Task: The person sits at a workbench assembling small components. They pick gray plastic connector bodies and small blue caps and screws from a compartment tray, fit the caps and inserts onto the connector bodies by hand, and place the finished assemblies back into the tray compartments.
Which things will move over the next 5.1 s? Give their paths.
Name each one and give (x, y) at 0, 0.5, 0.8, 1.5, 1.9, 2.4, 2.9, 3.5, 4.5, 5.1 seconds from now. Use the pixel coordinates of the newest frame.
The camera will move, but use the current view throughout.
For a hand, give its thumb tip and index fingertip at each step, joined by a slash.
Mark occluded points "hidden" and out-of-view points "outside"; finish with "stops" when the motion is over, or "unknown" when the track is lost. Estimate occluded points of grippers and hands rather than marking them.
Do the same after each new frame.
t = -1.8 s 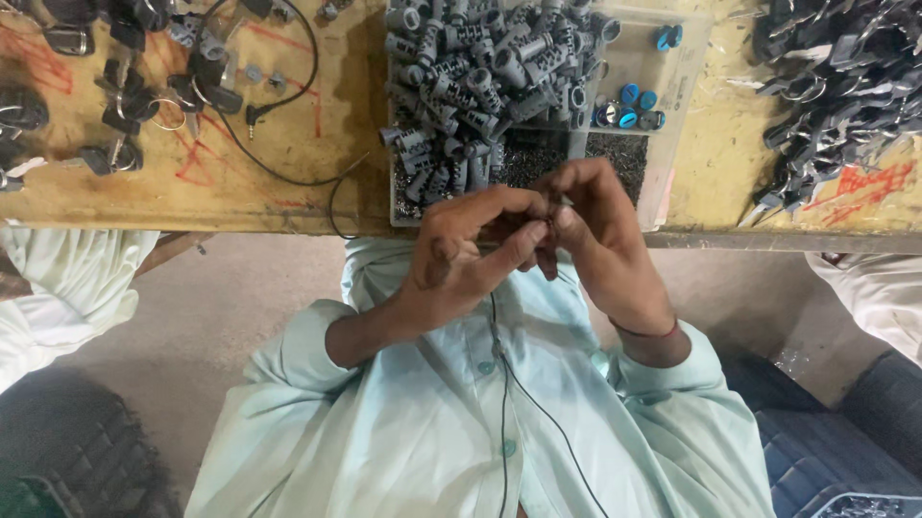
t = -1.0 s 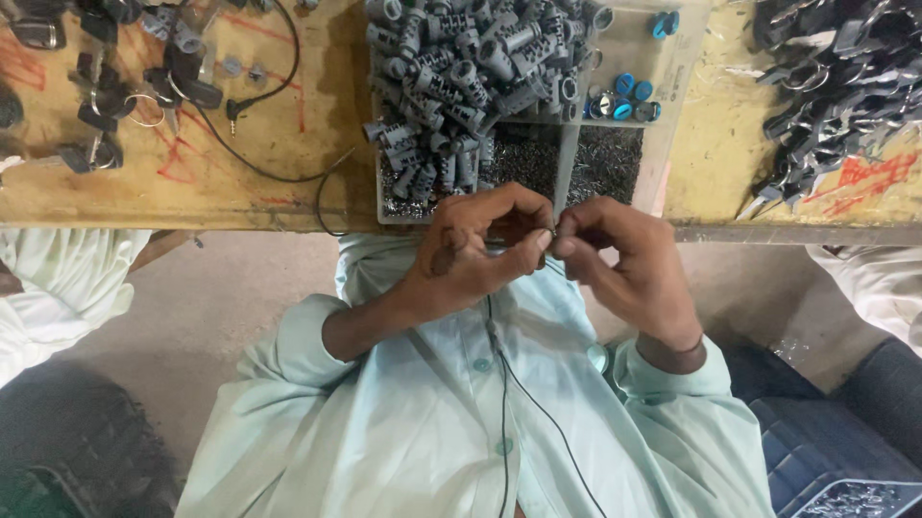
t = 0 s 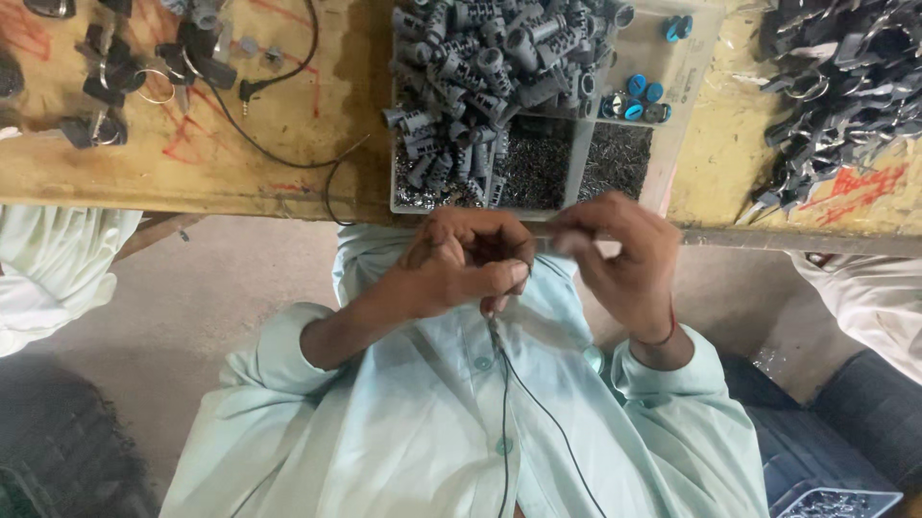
gray slotted plastic cylinder: (545, 230) (560, 223) (549, 237) (550, 244) (556, 235) (563, 223) (549, 228) (545, 226) (736, 108) (736, 108)
small blue cap: (637, 85) (637, 85) (637, 85) (637, 85) (624, 143) (610, 207) (588, 216) (562, 227) (740, 132) (740, 132)
left hand: (520, 272)/(523, 272) (532, 261)/(533, 255) (528, 251)/(527, 244) (537, 249)/(540, 224) (543, 253)/(547, 243) (541, 246)/(546, 239) (539, 251)/(558, 217) (547, 232)/(567, 210) (418, 222)/(422, 204) (396, 223)/(415, 207)
right hand: (548, 228)/(559, 218) (552, 246)/(568, 232) (562, 233)/(558, 220) (546, 265)/(558, 226) (658, 76)/(680, 72) (619, 196)/(614, 181) (546, 234)/(559, 204) (820, 147)/(805, 145) (651, 166)/(658, 152) (549, 180)/(562, 169)

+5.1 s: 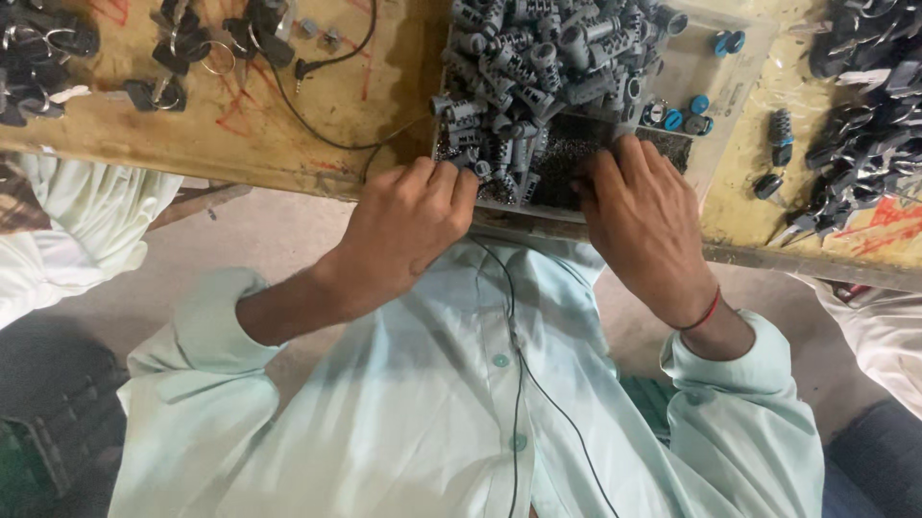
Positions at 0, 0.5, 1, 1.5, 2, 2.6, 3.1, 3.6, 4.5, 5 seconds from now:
left hand: (425, 215)/(446, 200) (457, 209)/(459, 192) (451, 195)/(458, 178) (429, 196)/(447, 181) (568, 235)/(577, 216) (566, 226)/(578, 209) (564, 202)/(574, 177) (552, 234)/(553, 222) (566, 240)/(572, 228) (547, 267)/(553, 256)
right hand: (580, 185)/(594, 175) (594, 185)/(601, 171) (598, 183)/(605, 166) (597, 185)/(606, 173) (604, 229)/(586, 231) (588, 216)/(580, 217) (578, 203)/(585, 193) (585, 225)/(596, 202) (581, 249)/(592, 236) (564, 262)/(569, 258)

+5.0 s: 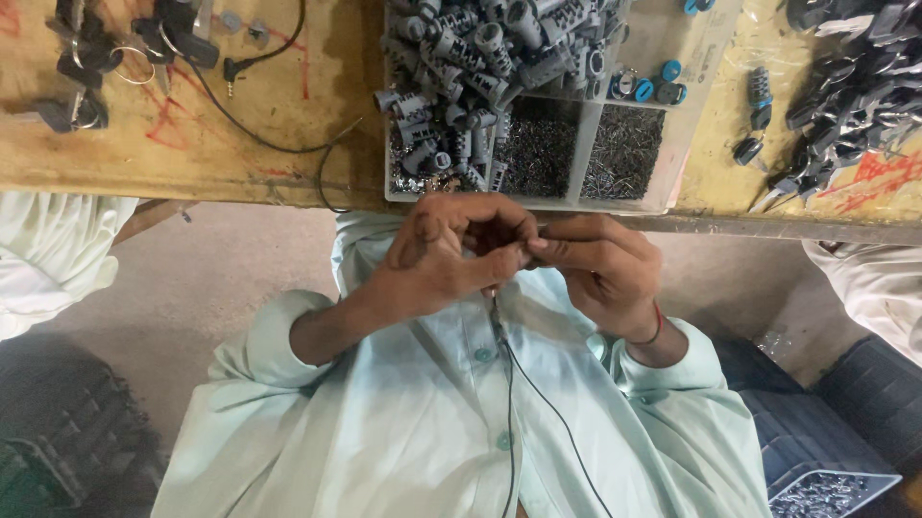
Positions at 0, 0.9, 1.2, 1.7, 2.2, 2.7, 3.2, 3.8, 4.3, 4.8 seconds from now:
gray slotted plastic cylinder: (759, 86) (759, 86) (759, 86) (759, 86) (759, 86) (759, 86) (759, 86) (759, 86) (754, 96) (684, 137)
gray slotted plastic cylinder: hidden (554, 204) (552, 232) (536, 234) (545, 233) (556, 244) (557, 229) (553, 232) (556, 246) (552, 236)
small blue cap: (761, 114) (761, 114) (761, 114) (761, 114) (761, 114) (761, 114) (761, 114) (761, 114) (766, 114) (682, 159)
small blue cap: (671, 70) (671, 70) (671, 70) (671, 70) (671, 70) (671, 70) (685, 106) (626, 182) (575, 248) (568, 238)
black-headed keys on a ring: (748, 148) (748, 148) (748, 148) (748, 148) (748, 148) (748, 148) (748, 148) (748, 148) (772, 149) (654, 204)
left hand: (524, 256)/(530, 242) (525, 250)/(529, 238) (528, 252)/(526, 244) (531, 241)/(517, 235) (538, 236)/(526, 231) (548, 260)/(549, 241) (543, 253)/(558, 244) (553, 253)/(568, 216) (569, 259)/(580, 225) (549, 244)/(566, 210)
right hand: (543, 246)/(547, 243) (560, 220)/(567, 207) (550, 234)/(557, 210) (570, 227)/(548, 217) (572, 234)/(557, 226) (663, 99)/(667, 86) (685, 96)/(698, 80) (556, 240)/(561, 202) (763, 151)/(799, 136) (627, 224)/(688, 220)

